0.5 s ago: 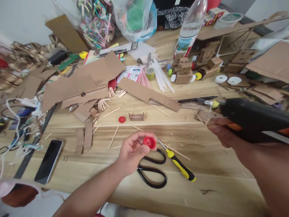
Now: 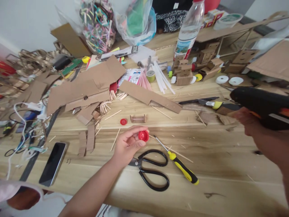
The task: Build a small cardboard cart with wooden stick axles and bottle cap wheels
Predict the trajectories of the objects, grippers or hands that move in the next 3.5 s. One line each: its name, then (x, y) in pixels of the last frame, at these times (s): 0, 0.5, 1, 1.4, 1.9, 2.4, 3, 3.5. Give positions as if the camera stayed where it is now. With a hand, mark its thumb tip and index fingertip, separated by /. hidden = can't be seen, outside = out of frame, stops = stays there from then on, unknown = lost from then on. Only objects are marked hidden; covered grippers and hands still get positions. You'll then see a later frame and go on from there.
red bottle cap: (144, 136) (165, 151) (156, 146) (154, 147) (155, 149) (155, 150) stops
black hot glue gun: (232, 131) (209, 138) (196, 159) (188, 158) (185, 160) (185, 160) (184, 157) (186, 150)
left hand: (147, 141)/(146, 129) (168, 163)/(161, 133) (158, 156)/(154, 138) (159, 159)/(153, 141) (162, 162)/(155, 143) (162, 164)/(155, 144) (163, 163)/(157, 144) (164, 163)/(157, 146)

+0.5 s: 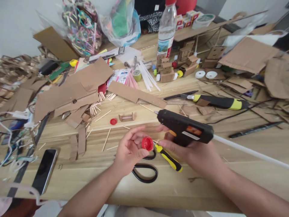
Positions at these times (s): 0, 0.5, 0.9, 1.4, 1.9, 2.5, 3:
red bottle cap: (147, 143) (139, 140) (137, 141) (139, 143) (139, 144) stops
black hot glue gun: (186, 128) (175, 148) (169, 148) (167, 149) (166, 150) (167, 148) (164, 141)
left hand: (150, 153)/(144, 127) (139, 148)/(138, 133) (142, 151)/(137, 135) (145, 154)/(139, 137) (146, 155)/(139, 138) stops
right hand: (157, 137)/(159, 133) (158, 152)/(161, 154) (156, 152)/(160, 157) (154, 154)/(157, 157) (154, 154)/(158, 158) (156, 157)/(157, 149) (159, 152)/(163, 161)

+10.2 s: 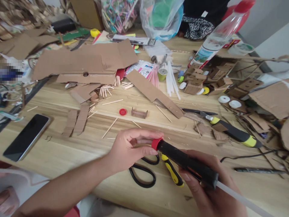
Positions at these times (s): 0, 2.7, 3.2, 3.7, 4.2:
red bottle cap: (156, 144) hidden (92, 118) (97, 117) (99, 119)
black hot glue gun: (189, 163) (269, 137) (239, 171) (230, 168) (228, 172)
left hand: (163, 153)/(160, 138) (104, 103)/(93, 118) (100, 112)/(102, 117) (107, 117)/(106, 117) (107, 119)/(107, 121)
right hand: (181, 167)/(176, 153) (272, 140)/(238, 143) (222, 170)/(235, 178) (229, 166)/(235, 168) (212, 150)/(219, 151)

